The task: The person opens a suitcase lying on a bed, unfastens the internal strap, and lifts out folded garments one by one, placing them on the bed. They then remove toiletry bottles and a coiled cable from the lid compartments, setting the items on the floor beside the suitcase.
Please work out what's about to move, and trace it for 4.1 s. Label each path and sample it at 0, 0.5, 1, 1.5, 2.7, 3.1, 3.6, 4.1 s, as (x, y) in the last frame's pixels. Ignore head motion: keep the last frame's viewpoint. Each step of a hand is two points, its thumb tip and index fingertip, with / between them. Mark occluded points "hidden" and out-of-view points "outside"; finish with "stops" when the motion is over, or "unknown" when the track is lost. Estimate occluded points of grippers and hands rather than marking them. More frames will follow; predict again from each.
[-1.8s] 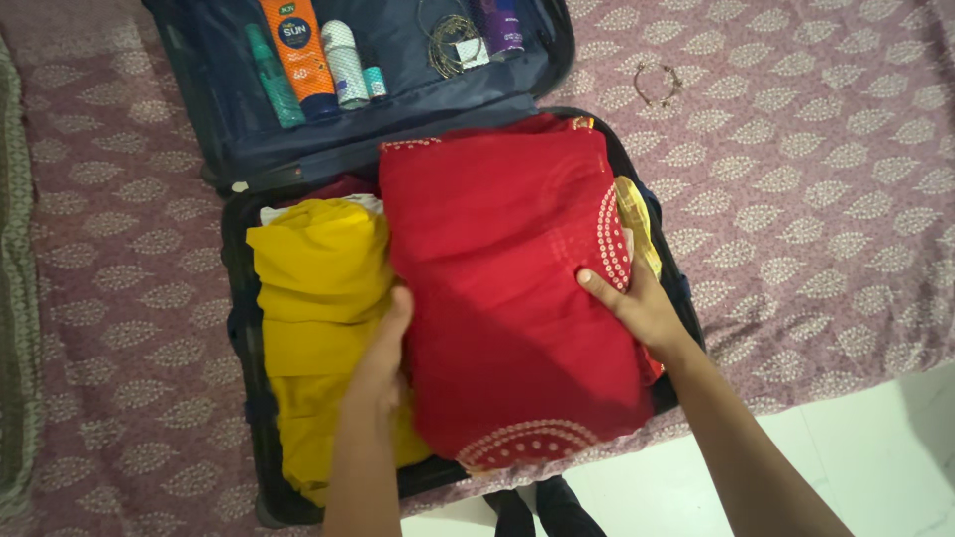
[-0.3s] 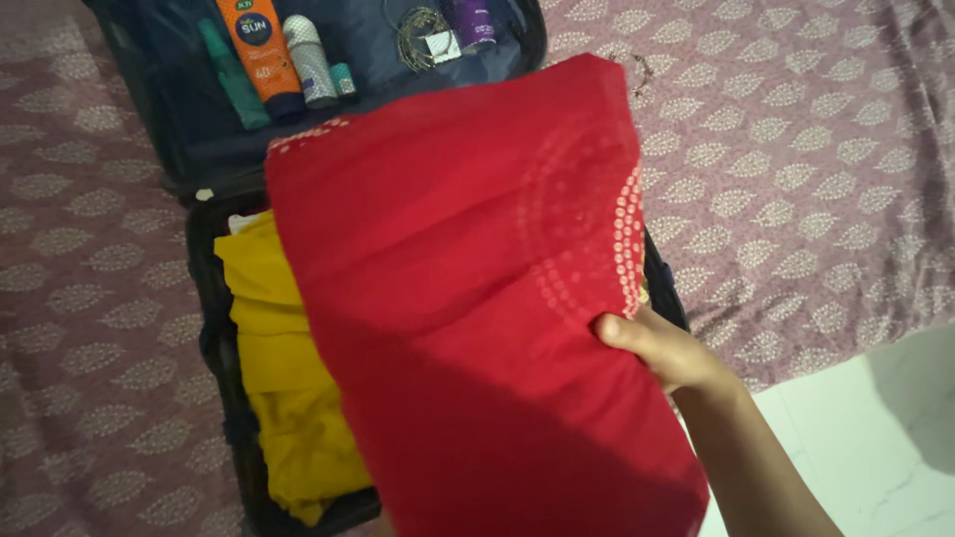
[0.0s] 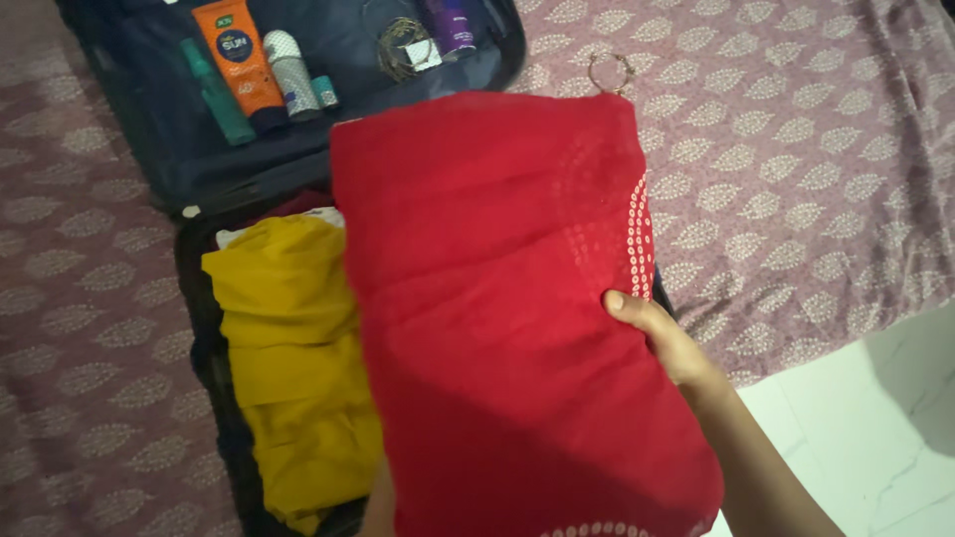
red garment with dotted pattern: (515, 328) (526, 298) (673, 243) (748, 213) (700, 215) (733, 204) stops
pale yellow floral garment: (524, 276) (524, 276) (524, 276) (524, 276) (524, 276) (524, 276) (524, 276) (518, 296)
left hand: (393, 290)/(450, 283) (374, 292)/(402, 289) (527, 231)/(535, 229) (634, 215)/(638, 207) (613, 227)/(591, 185) (522, 245)/(522, 204) (441, 353)/(400, 325) (512, 277)/(474, 206)
right hand: (614, 295)/(578, 306) (613, 266)/(583, 251) (746, 211)/(704, 223) (805, 203)/(769, 204) (726, 210)/(750, 177) (775, 205)/(802, 168) (572, 282)/(590, 232) (560, 326)/(588, 267)

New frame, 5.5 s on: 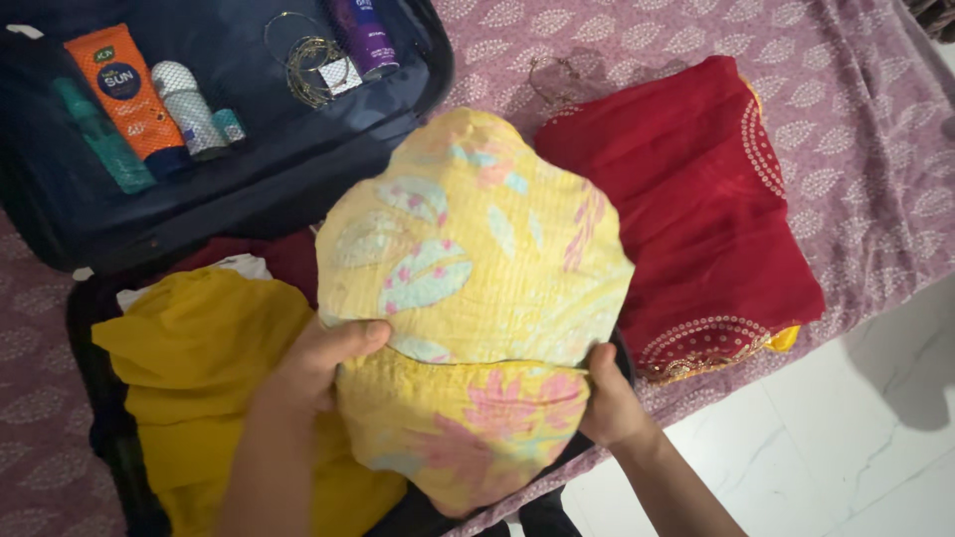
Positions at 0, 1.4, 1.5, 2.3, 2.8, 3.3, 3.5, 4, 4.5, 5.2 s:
pale yellow floral garment: (470, 310) (744, 210) (731, 220) (725, 207) (718, 213) stops
left hand: (376, 330)/(407, 282) (656, 232)/(659, 224) (655, 230)/(650, 221) (697, 234)/(666, 180) (672, 234)/(664, 180) (669, 233)/(664, 178) (541, 298)/(531, 263) (413, 334)/(372, 313) (394, 264)/(380, 274) (400, 271)/(394, 237)
right hand: (606, 343)/(536, 317) (851, 195)/(769, 189) (826, 200)/(758, 202) (748, 227)/(766, 160) (685, 219)/(689, 167) (703, 204)/(703, 154) (682, 232)/(679, 181) (512, 292)/(529, 250) (497, 264)/(520, 246) (542, 229)/(532, 203)

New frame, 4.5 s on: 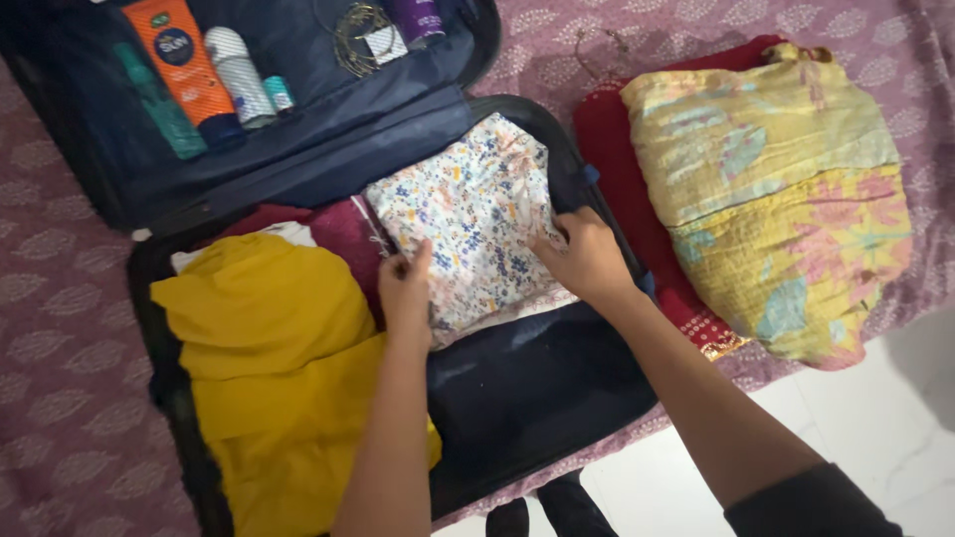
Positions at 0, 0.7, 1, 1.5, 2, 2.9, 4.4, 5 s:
white garment with small colorful flowers: (470, 227) (487, 217) (568, 180) (807, 182) (775, 224) (820, 214) stops
left hand: (429, 239)/(414, 249) (441, 244)/(434, 211) (508, 228)/(511, 180) (733, 220)/(735, 187) (731, 266)/(724, 234) (717, 251)/(698, 189) (468, 285)/(410, 274) (463, 271)/(429, 255)
right hand: (533, 242)/(557, 225) (586, 206)/(576, 180) (663, 189)/(647, 131) (904, 195)/(887, 134) (838, 244)/(833, 201) (766, 209)/(776, 158) (539, 276)/(568, 222) (536, 249)/(548, 220)

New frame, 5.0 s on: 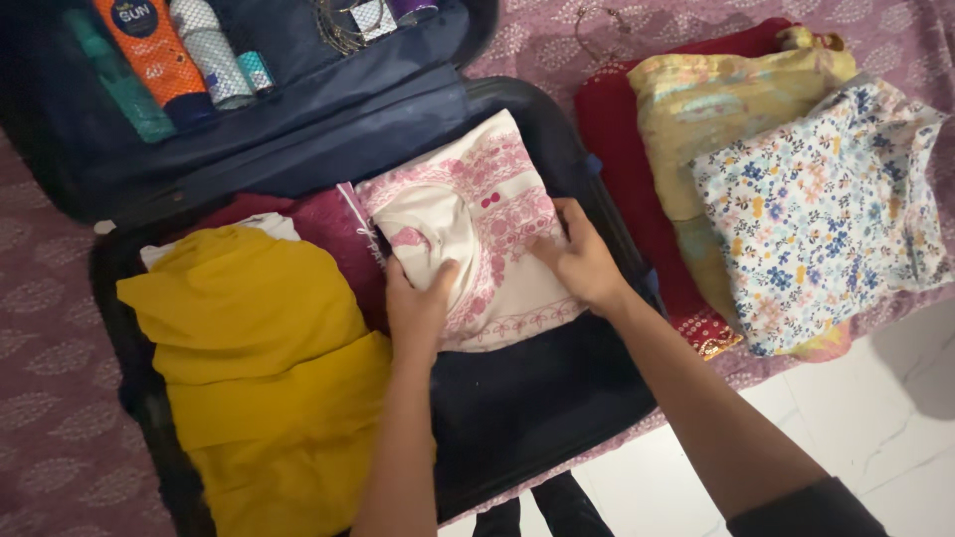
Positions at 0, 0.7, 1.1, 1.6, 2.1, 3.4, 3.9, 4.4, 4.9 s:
cream garment with pink embroidery: (475, 236) (585, 169) (751, 166) (768, 180) (764, 177) (792, 183) stops
left hand: (453, 263)/(418, 245) (553, 224)/(509, 178) (738, 210)/(675, 164) (770, 239)/(683, 200) (783, 222)/(766, 155) (570, 194)/(545, 149) (363, 283)/(355, 249) (204, 357)/(185, 323) (271, 375)/(201, 348)
right hand: (530, 240)/(542, 209) (672, 198)/(691, 151) (867, 193)/(904, 142) (886, 198)/(932, 165) (822, 185)/(852, 124) (789, 176)/(739, 137) (588, 209)/(547, 188) (412, 267)/(384, 250) (329, 340)/(327, 289)

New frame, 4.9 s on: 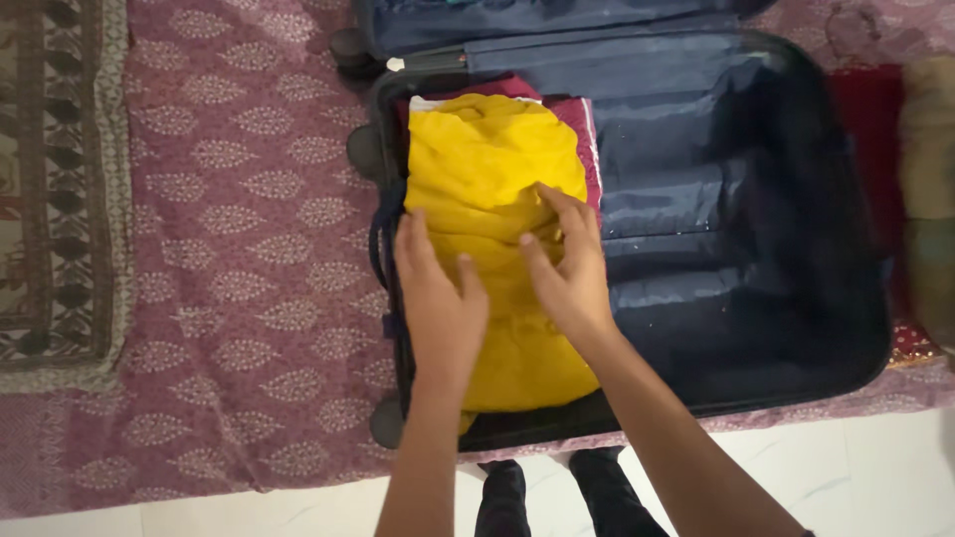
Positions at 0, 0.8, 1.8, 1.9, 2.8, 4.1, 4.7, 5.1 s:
mustard yellow folded garment: (515, 343) (519, 318) (519, 327) (523, 333) (535, 340) (271, 316) (226, 328) (226, 328)
left hand: (463, 257)/(417, 210) (498, 340)/(458, 302) (473, 269)/(420, 285) (491, 292)/(433, 296) (487, 321)/(486, 309) (279, 368)/(265, 355) (316, 357)/(243, 355) (475, 268)/(400, 239)
right hand: (531, 241)/(543, 192) (542, 311)/(604, 255) (532, 316)/(583, 274) (535, 326)/(552, 294) (594, 310)/(560, 284) (310, 223)/(301, 199) (388, 231)/(372, 179) (578, 237)/(599, 192)

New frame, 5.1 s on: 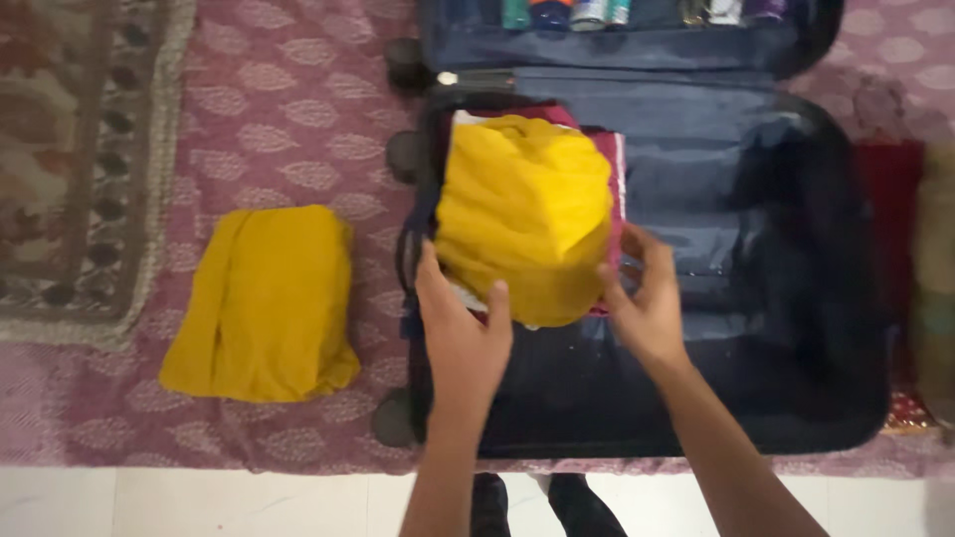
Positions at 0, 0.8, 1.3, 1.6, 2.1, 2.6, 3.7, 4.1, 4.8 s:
mustard yellow folded garment: (525, 216) (543, 235) (377, 275) (243, 302) (259, 310) (276, 306) (222, 308) stops
plain white folded garment: (466, 119) (466, 119) (466, 119) (466, 119) (466, 119) (466, 119) (466, 119) (466, 119) (526, 213)
left hand: (497, 284)/(429, 245) (521, 238)/(507, 215) (329, 275)/(307, 248) (169, 289)/(194, 277) (216, 298)/(214, 293) (237, 295)/(213, 298) (479, 230)/(434, 203) (484, 232)/(423, 204) (482, 211)/(467, 205)
right hand: (599, 267)/(625, 226) (577, 235)/(572, 208) (443, 269)/(440, 215) (308, 293)/(316, 239) (311, 314)/(325, 264) (312, 307)/(326, 265) (572, 233)/(574, 195) (583, 240)/(601, 209) (546, 231)/(559, 216)

